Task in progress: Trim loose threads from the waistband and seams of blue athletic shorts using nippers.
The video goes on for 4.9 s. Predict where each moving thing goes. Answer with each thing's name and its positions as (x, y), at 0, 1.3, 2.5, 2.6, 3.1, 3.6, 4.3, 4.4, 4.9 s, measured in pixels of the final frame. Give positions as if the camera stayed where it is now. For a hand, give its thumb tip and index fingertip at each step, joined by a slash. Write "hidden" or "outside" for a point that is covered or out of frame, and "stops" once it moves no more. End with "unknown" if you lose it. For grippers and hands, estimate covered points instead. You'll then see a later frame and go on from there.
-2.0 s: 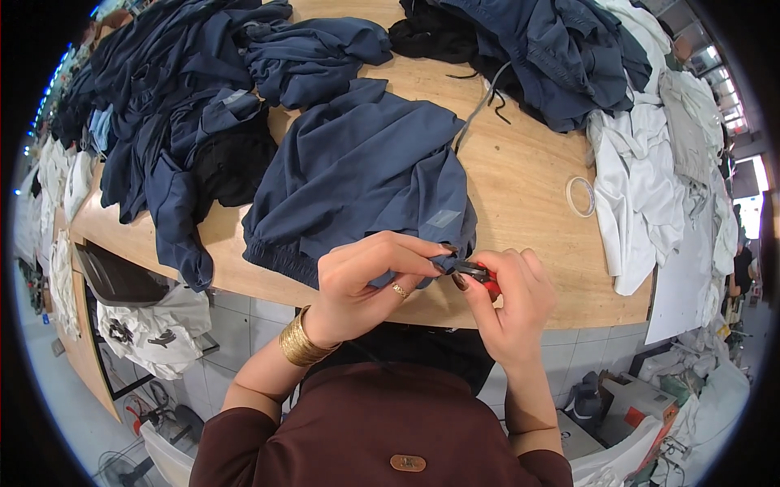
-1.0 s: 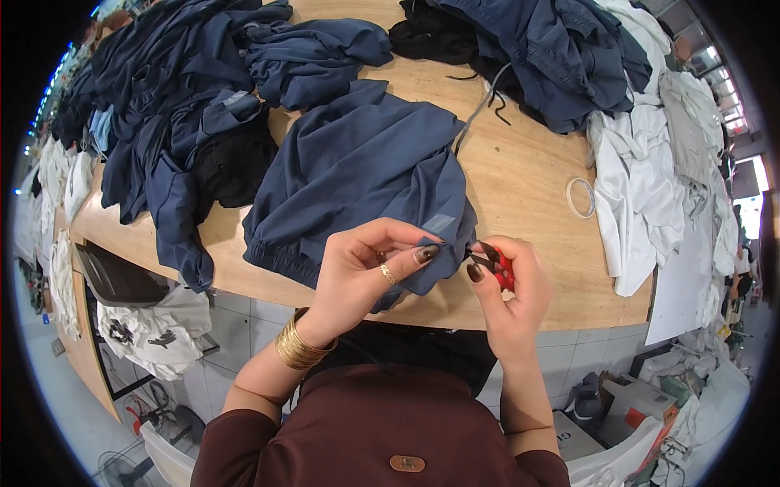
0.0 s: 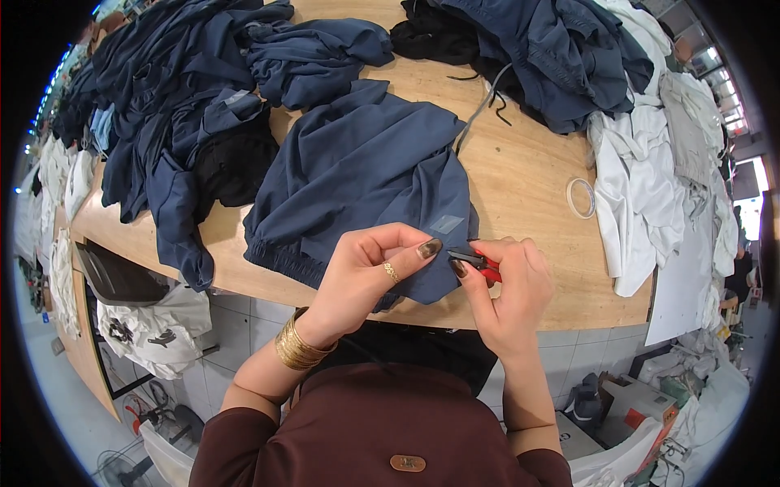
blue athletic shorts: (363, 185) (394, 189) (475, 212) (473, 206) (461, 232) (463, 235) (456, 237) stops
red thread nippers: (481, 264) (442, 205) (463, 241) (484, 240) (511, 260) (541, 247) (546, 255) (532, 255) (485, 279)
left hand: (424, 252)/(437, 249) (356, 278)/(350, 256) (411, 241)/(404, 231) (411, 253)/(406, 238) (387, 244)/(389, 240) (379, 238)/(388, 235) (396, 251)/(402, 252) (399, 251)/(408, 254) (414, 261)/(421, 262)
right hand: (457, 265)/(477, 252) (419, 201)/(417, 189) (432, 248)/(438, 235) (451, 246)/(454, 234) (483, 263)/(492, 253) (511, 238)/(506, 244) (506, 241)/(506, 250) (500, 244)/(503, 238) (456, 281)/(474, 253)

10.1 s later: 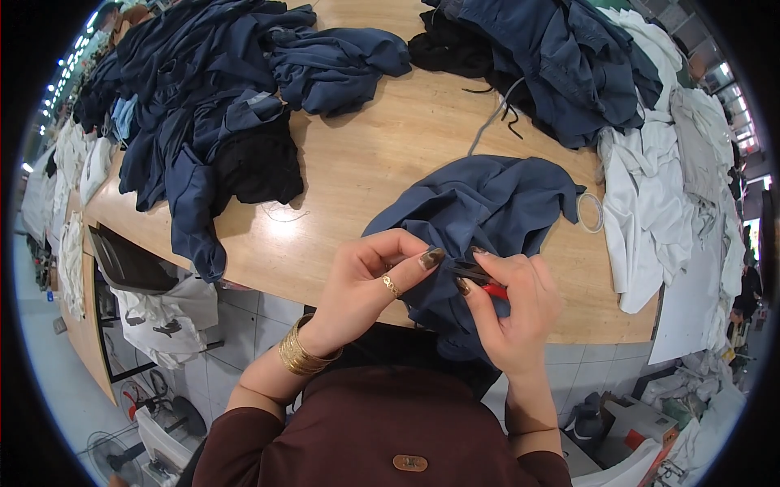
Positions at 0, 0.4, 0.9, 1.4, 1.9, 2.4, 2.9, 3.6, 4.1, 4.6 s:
left hand: (428, 262)/(434, 263) (428, 260)/(435, 262) (429, 258)/(434, 262) (429, 258)/(432, 261) (430, 261)/(436, 262) (428, 257)/(436, 262) stops

